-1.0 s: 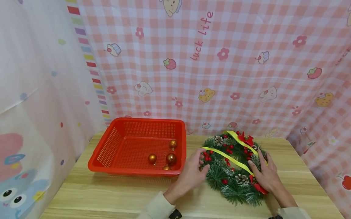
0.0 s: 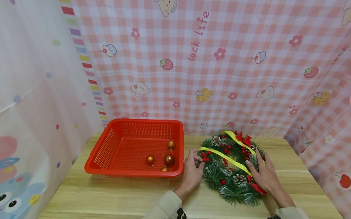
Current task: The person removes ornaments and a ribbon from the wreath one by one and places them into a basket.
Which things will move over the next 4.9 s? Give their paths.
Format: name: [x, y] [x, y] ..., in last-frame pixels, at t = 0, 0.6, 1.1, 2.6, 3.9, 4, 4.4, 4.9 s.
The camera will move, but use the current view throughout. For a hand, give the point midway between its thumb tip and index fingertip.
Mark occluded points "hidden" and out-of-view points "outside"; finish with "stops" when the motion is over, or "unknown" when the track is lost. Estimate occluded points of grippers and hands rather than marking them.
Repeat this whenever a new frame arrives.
large shiny copper-gold ball ornament: hidden hidden hidden hidden [201, 168] [198, 166] [187, 157] [167, 149]
left hand: [200, 154] [198, 153] [200, 153] [202, 153] [201, 148] [199, 148] [186, 138] [166, 131]

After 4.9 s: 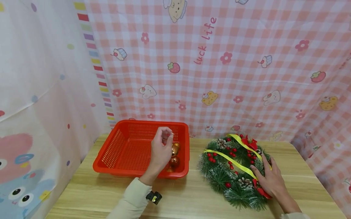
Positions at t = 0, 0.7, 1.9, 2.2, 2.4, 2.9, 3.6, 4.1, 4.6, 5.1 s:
large shiny copper-gold ball ornament: [173, 150] [157, 147] [163, 166] stops
yellow ribbon: [240, 166] [240, 166] [240, 166] [240, 166] [240, 166] [240, 166] [240, 166] [240, 166] [240, 166] [249, 170]
left hand: [172, 133] [158, 132] [164, 135] [177, 140] [185, 145] [190, 150] [193, 152] [230, 159] [236, 159] [239, 164]

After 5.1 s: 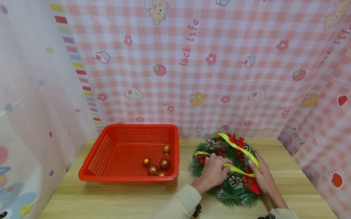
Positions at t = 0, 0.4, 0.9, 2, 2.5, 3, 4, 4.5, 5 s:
yellow ribbon: [237, 169] [236, 167] [229, 156] [195, 151] [178, 146] [156, 137] [130, 140] [138, 163] [147, 163]
left hand: [228, 163] [222, 162] [211, 153] [187, 140] [175, 136] [153, 126] [102, 126] [128, 139] [143, 144]

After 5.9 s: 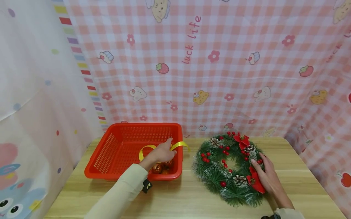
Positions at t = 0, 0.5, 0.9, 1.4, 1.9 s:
yellow ribbon: [152, 149] [173, 150] [156, 151] [147, 158] [149, 161]
left hand: [173, 143] [174, 142] [158, 142] [145, 147] [141, 148]

